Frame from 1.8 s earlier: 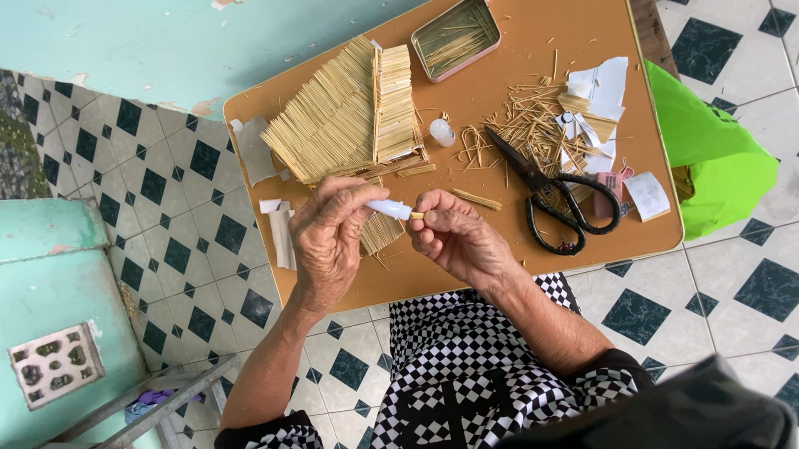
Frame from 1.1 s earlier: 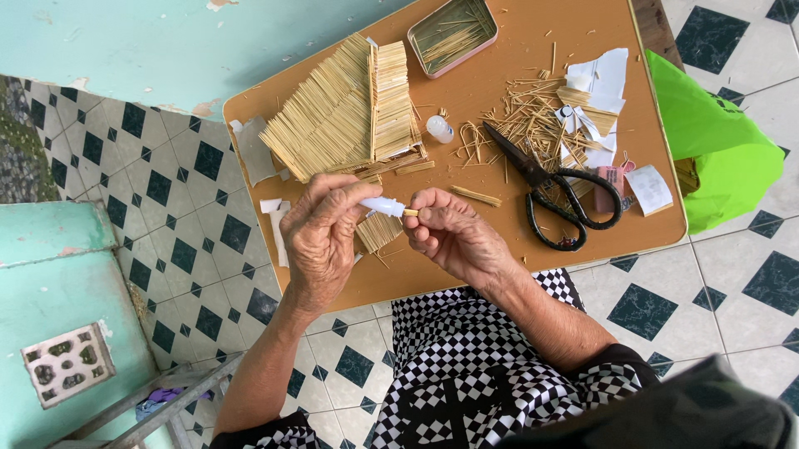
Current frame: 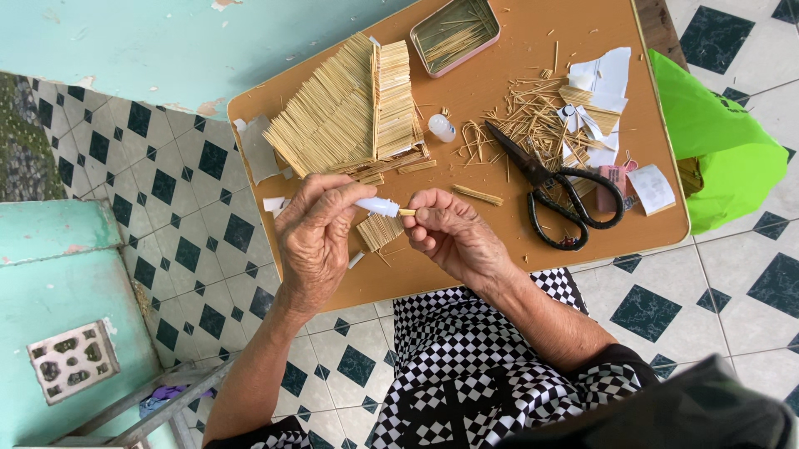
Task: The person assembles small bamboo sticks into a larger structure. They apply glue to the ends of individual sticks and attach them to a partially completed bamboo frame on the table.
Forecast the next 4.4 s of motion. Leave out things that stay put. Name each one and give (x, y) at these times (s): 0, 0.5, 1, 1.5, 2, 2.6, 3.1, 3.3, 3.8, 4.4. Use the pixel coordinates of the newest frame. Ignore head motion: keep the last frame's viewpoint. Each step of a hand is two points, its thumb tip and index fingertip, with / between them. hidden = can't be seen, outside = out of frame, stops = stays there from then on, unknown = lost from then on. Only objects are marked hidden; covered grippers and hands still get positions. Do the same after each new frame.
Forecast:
small white glue bottle: (378, 206) (375, 208) (367, 217) (365, 221) (359, 225) (348, 222) (349, 214) (345, 216) (337, 221) (329, 235)
short bamboo stick piece: (407, 212) (403, 214) (398, 219) (397, 220) (398, 222) (395, 213) (399, 206) (398, 205) (392, 206) (383, 210)
left hand: (354, 194)/(374, 190) (353, 196)/(373, 194) (346, 205)/(365, 201) (342, 208)/(361, 203) (333, 211)/(358, 206) (324, 210)/(347, 210) (322, 196)/(345, 195) (316, 196)/(339, 193) (307, 206)/(339, 199) (284, 221)/(330, 211)
right hand: (419, 214)/(413, 203) (413, 216)/(405, 206) (408, 222)/(401, 211) (407, 222)/(400, 213) (406, 225)/(398, 214) (402, 218)/(395, 206) (406, 212)/(399, 202) (403, 212)/(397, 200) (398, 213)/(392, 201) (391, 219)/(383, 207)

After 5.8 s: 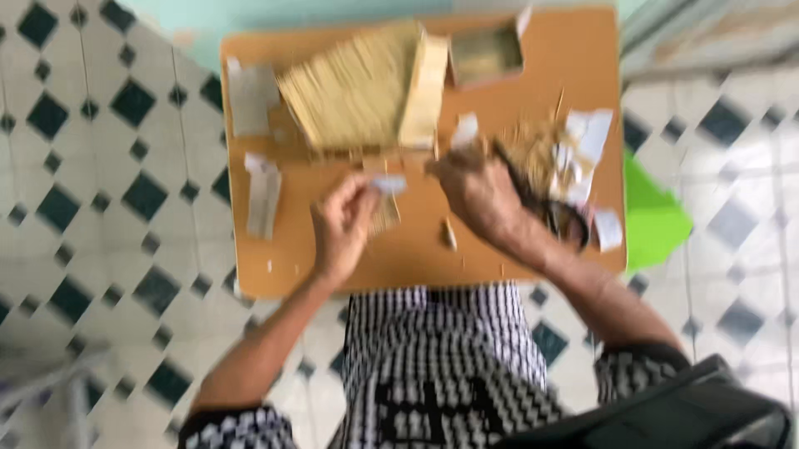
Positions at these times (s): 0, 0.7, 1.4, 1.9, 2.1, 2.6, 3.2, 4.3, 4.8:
small white glue bottle: (387, 185) (376, 200) (377, 204) (376, 204) (377, 204) (377, 204) (377, 203) (355, 208) (356, 207)
left hand: (374, 191)/(381, 184) (354, 201)/(357, 186) (353, 203)/(356, 189) (351, 202)/(354, 187) (351, 202)/(356, 187) (352, 201)/(356, 186) (350, 198)/(356, 185) (343, 209)/(335, 205) (341, 205)/(335, 207)

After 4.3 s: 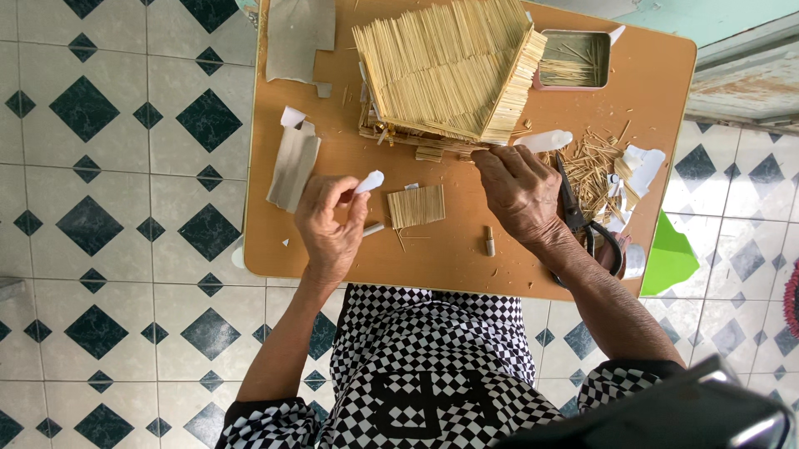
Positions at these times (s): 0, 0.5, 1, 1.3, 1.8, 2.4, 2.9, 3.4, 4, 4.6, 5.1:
narrow flat bamboo strip: (472, 158) (472, 158) (472, 158) (472, 158) (479, 161) (482, 162) (492, 163) (506, 176) stops
left hand: (364, 186)/(358, 181) (363, 181)/(360, 185) (356, 195)/(348, 183) (412, 232)/(421, 222) (467, 176)/(466, 163) (485, 164)/(485, 155) (484, 160)/(485, 158) (491, 156)/(491, 154) (493, 170)/(495, 169) (488, 171)/(486, 169) (490, 170)/(488, 173)
right hand: (482, 154)/(478, 158) (482, 155)/(480, 158) (482, 154)/(480, 158) (488, 155)/(482, 157) (494, 157)/(487, 153) (496, 157)/(493, 159) (504, 164)/(506, 169) (533, 184)/(532, 182) (519, 231)/(524, 225) (542, 212)/(544, 207) (502, 242)/(510, 238)

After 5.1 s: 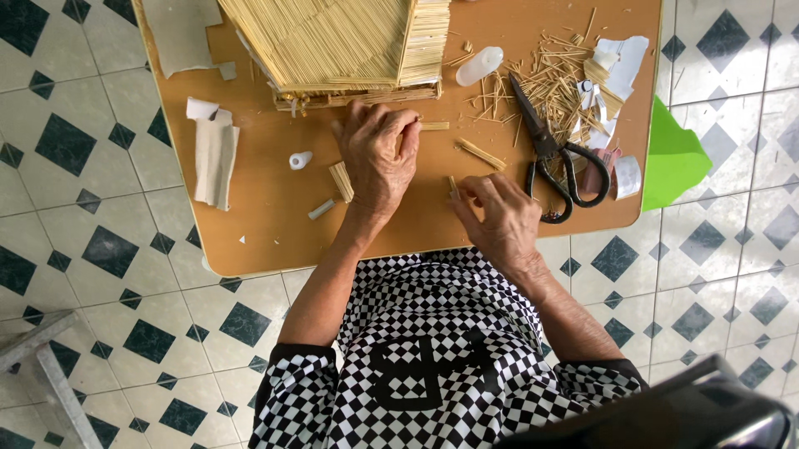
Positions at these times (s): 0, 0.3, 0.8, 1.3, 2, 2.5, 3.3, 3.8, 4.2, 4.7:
narrow flat bamboo strip: (431, 126) (431, 126) (418, 128) (406, 130) (407, 126) (401, 129) (405, 127) (415, 129) stops
left hand: (418, 118)/(415, 123) (415, 124)/(414, 126) (420, 125)/(410, 126) (399, 140)/(399, 118) (386, 158)/(384, 151) (384, 153)/(385, 143) (397, 136)/(394, 116) (382, 140)/(401, 116) stops
right hand: (457, 193)/(465, 187) (452, 162)/(450, 150) (420, 128)/(413, 123) (424, 130)/(415, 128) (420, 122)/(422, 120) (425, 119)/(410, 122) (416, 121)/(421, 112) (454, 127)/(443, 129) (455, 147)/(452, 144) (431, 129)/(430, 124)

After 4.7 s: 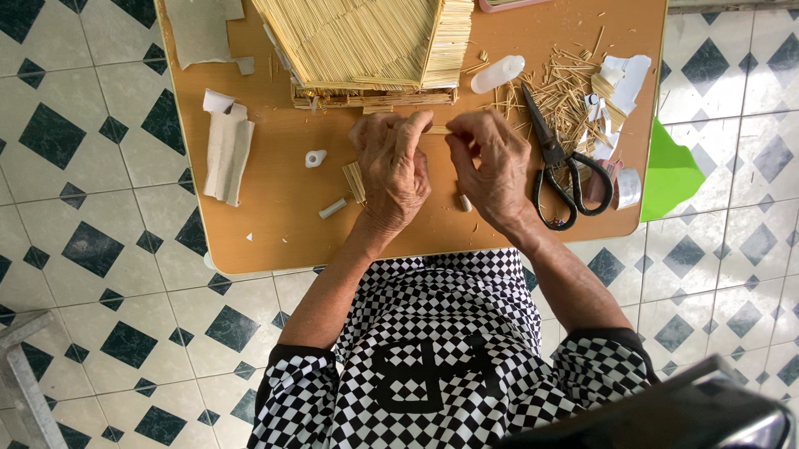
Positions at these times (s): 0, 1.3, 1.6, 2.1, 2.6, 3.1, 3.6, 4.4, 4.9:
narrow flat bamboo strip: (438, 130) (422, 130) (426, 130) (413, 130) (418, 128) (418, 130) (426, 129) stops
small bamboo tool with grey tip: (463, 200) (463, 200) (463, 200) (463, 200) (463, 200) (463, 200) (463, 200) (458, 201) (446, 221)
left hand: (405, 141)/(430, 112) (396, 132)/(416, 108) (395, 135)/(413, 109) (391, 136)/(405, 111) (409, 131)/(410, 108) (399, 131)/(409, 113) (388, 165)/(407, 144) (422, 238)/(431, 227) (441, 219)/(446, 212)
right hand: (451, 131)/(453, 127) (432, 132)/(427, 130) (435, 128)/(432, 122) (419, 129)/(414, 128) (422, 123)/(422, 119) (419, 129)/(420, 121) (471, 145)/(478, 143) (459, 205)/(469, 183) (443, 233)/(455, 216)

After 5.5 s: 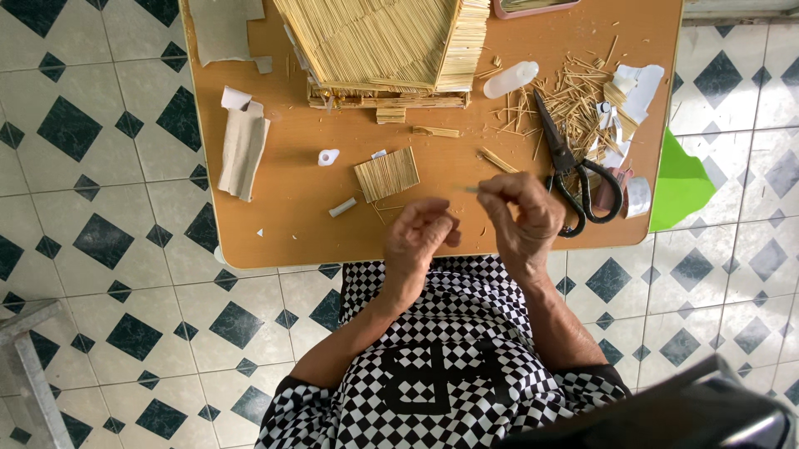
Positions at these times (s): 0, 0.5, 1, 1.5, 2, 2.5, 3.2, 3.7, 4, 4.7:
small bamboo tool with grey tip: (474, 190) (449, 136) (442, 138) (423, 137) (419, 137) (442, 130) hidden hidden hidden (439, 125)
left hand: (449, 224)/(450, 208) (409, 156)/(422, 130) (406, 150)/(427, 118) (391, 166)/(408, 133) (392, 169)/(407, 132) (413, 156)/(427, 125) (398, 149)/(422, 109) stops
right hand: (487, 188)/(488, 187) (456, 143)/(466, 139) (443, 143)/(447, 138) (439, 142)/(431, 139) (437, 140)/(428, 140) (457, 133)/(456, 128) (434, 123)/(431, 119) (431, 129)/(431, 125) (433, 128)/(433, 126) (452, 132)/(450, 128)

